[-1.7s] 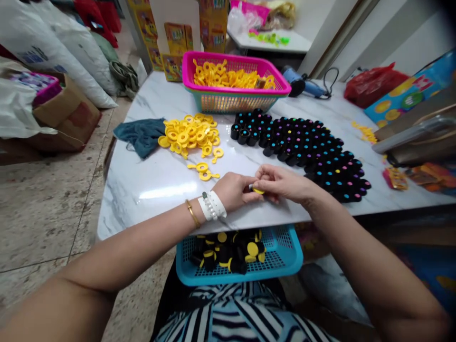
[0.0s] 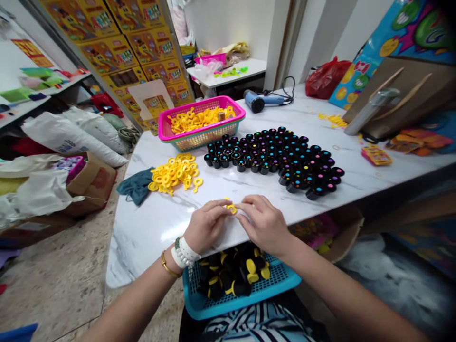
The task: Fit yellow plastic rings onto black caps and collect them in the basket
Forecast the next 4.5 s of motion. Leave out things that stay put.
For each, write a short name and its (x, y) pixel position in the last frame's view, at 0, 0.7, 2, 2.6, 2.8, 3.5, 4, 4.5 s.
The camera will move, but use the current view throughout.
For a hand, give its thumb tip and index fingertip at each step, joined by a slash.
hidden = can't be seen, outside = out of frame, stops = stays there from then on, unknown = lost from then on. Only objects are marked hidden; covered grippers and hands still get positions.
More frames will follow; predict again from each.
yellow plastic ring: (232, 210) (254, 213) (242, 198) (242, 195) (243, 197) (243, 197) (242, 200) (241, 201)
left hand: (223, 215)/(231, 213) (236, 188)/(228, 181) (246, 207)/(245, 204) (245, 207)/(247, 201) (245, 207)/(247, 200) (246, 197)/(248, 199) (249, 207)/(248, 195) (252, 211)/(245, 204)
right hand: (240, 215)/(235, 207) (255, 238)/(250, 212) (240, 193)/(244, 194) (243, 190)/(245, 191) (244, 191)/(246, 193) (241, 195)/(248, 196) (250, 195)/(252, 194) (240, 196)/(248, 201)

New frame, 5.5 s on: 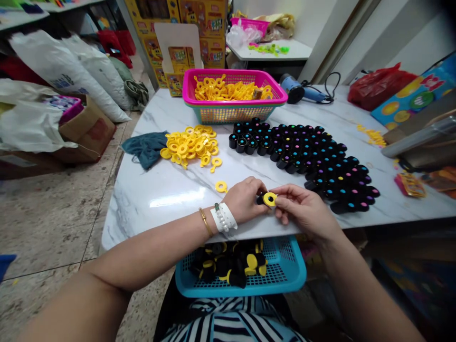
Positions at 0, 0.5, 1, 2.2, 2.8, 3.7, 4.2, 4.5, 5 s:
yellow plastic ring: (270, 199) (267, 197) (270, 200) (270, 202) (252, 257) hidden hidden hidden hidden
black cap: (262, 199) (261, 199) (268, 202) (265, 204) (252, 265) hidden hidden hidden hidden
yellow plastic ring: (221, 186) (221, 186) (221, 186) (221, 186) (232, 196) (251, 227) (262, 205) (248, 199) (246, 199)
black cap: (233, 142) (233, 142) (233, 142) (233, 142) (233, 142) (227, 144) (246, 200) stops
left hand: (270, 209)/(266, 196) (272, 208)/(270, 198) (271, 193)/(267, 198) (274, 215)/(271, 209) (232, 201)/(235, 194) (230, 148)/(228, 140) (248, 210)/(250, 196) (250, 210)/(252, 199) (253, 210)/(252, 202)
right hand: (274, 198)/(270, 194) (270, 194)/(271, 194) (269, 192)/(275, 194) (267, 203)/(266, 197) (272, 224)/(269, 215) (258, 229)/(246, 221) (267, 207)/(262, 202) (252, 198)/(251, 196) (248, 195)/(250, 193)

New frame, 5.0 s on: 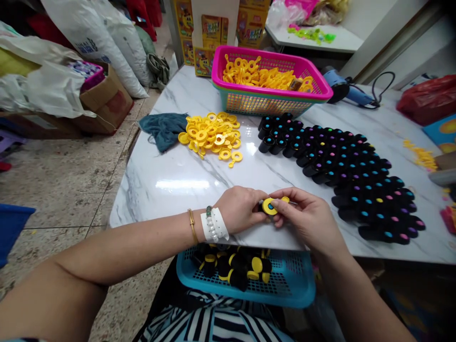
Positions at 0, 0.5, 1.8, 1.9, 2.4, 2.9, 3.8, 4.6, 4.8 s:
black cap: (261, 206) (268, 210) (263, 211) (259, 216) hidden hidden hidden hidden hidden
yellow plastic ring: (237, 157) (237, 157) (237, 157) (237, 157) (237, 157) (255, 192) (271, 203) (273, 201) (277, 203)
left hand: (271, 217)/(270, 207) (277, 209)/(269, 206) (274, 218)/(261, 221) (273, 229)/(263, 227) (235, 183)/(234, 171) (257, 161)/(251, 154) (271, 211)/(271, 200) (284, 218)/(273, 199) (275, 219)/(273, 204)
right hand: (271, 201)/(271, 198) (272, 200)/(277, 203) (265, 205)/(256, 194) (266, 213)/(257, 204) (279, 256)/(269, 243) (265, 201)/(254, 196) (278, 192)/(283, 198) (277, 194)/(282, 201) (280, 194)/(283, 202)

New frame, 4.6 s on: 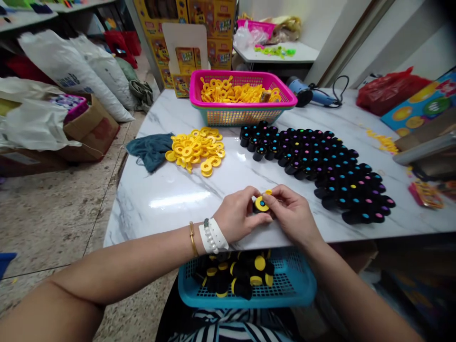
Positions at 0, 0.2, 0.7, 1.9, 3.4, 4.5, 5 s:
yellow plastic ring: (262, 203) (266, 204) (267, 207) (269, 213) hidden hidden hidden
yellow plastic ring: hidden hidden hidden hidden (268, 182) (267, 193) (264, 192)
left hand: (272, 217)/(261, 201) (266, 220)/(262, 206) (269, 219)/(258, 211) (262, 223)/(265, 216) (265, 160)/(249, 151) (263, 201)/(259, 196) (266, 202)/(261, 197)
right hand: (262, 196)/(268, 201) (264, 196)/(270, 203) (264, 199)/(268, 206) (266, 206)/(271, 209) (273, 180)/(271, 183) (270, 184)/(271, 189) (264, 184)/(268, 188)

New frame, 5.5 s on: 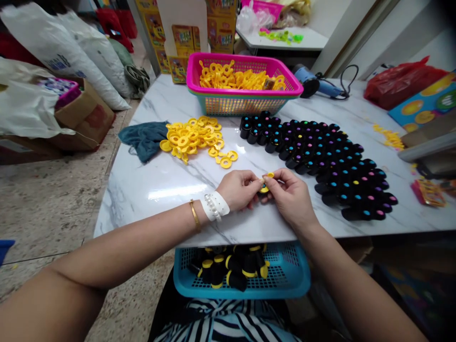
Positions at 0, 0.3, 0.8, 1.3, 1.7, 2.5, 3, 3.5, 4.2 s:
yellow plastic ring: (264, 186) (264, 189) (265, 190) (265, 192) (264, 194) (267, 205) hidden hidden hidden
black cap: (261, 193) (261, 198) (259, 193) (259, 196) (258, 195) (258, 205) hidden hidden hidden
yellow plastic ring: (226, 162) (226, 162) (226, 162) (226, 162) (226, 162) (226, 162) (230, 168) (252, 184) (262, 179)
yellow plastic ring: (232, 156) (232, 156) (232, 156) (232, 156) (232, 156) (232, 156) (230, 156) (249, 193) (249, 193)
left hand: (264, 183)/(261, 192) (267, 183)/(261, 190) (270, 203)/(266, 190) (272, 204)/(269, 202) (272, 203)/(266, 198) (261, 209)/(257, 201) (231, 173)/(228, 170) (246, 176)/(244, 184) (242, 149)/(239, 146)
right hand: (263, 180)/(268, 184) (262, 188)/(262, 186) (277, 181)/(271, 184) (258, 189)/(259, 187) (258, 188)/(259, 190) (258, 208)/(257, 200) (264, 195)/(261, 199) (255, 179)/(254, 180) (259, 177)/(258, 179)

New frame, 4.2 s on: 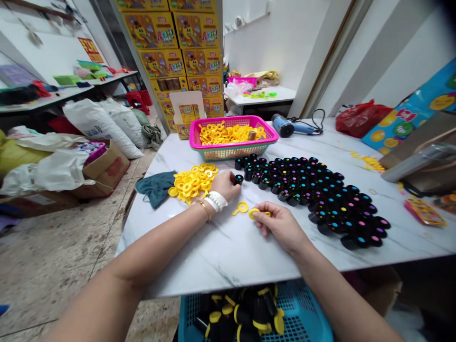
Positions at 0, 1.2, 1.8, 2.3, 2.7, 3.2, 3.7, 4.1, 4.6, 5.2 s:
yellow plastic ring: (254, 214) (240, 210) (242, 207) (243, 210) (271, 229) (273, 215) (273, 226) hidden hidden hidden
black cap: (239, 180) (243, 212) (244, 210) (256, 218) (267, 224) (268, 219) (269, 225) hidden hidden hidden
yellow plastic ring: (243, 207) (243, 207) (243, 207) (243, 207) (243, 207) (243, 207) (243, 207) (243, 207) (257, 231) (238, 232)
black cap: hidden hidden hidden hidden hidden (237, 160) (238, 202) (232, 231) (234, 231) (231, 236)
left hand: (238, 186)/(235, 183) (253, 213)/(253, 204) (251, 214)/(253, 210) (251, 216)/(247, 208) (235, 192)/(232, 185) (239, 166)/(236, 161) (239, 208)/(237, 200) (231, 242)/(231, 231) (234, 242)/(234, 230) (237, 242)/(236, 240)
right hand: (252, 212)/(253, 213) (250, 204)/(257, 206) (245, 206)/(250, 199) (240, 206)/(240, 200) (265, 220)/(266, 214) (268, 210)/(271, 213) (268, 213)/(264, 219) (265, 277)/(263, 272) (251, 234)/(251, 230) (234, 226)/(237, 229)

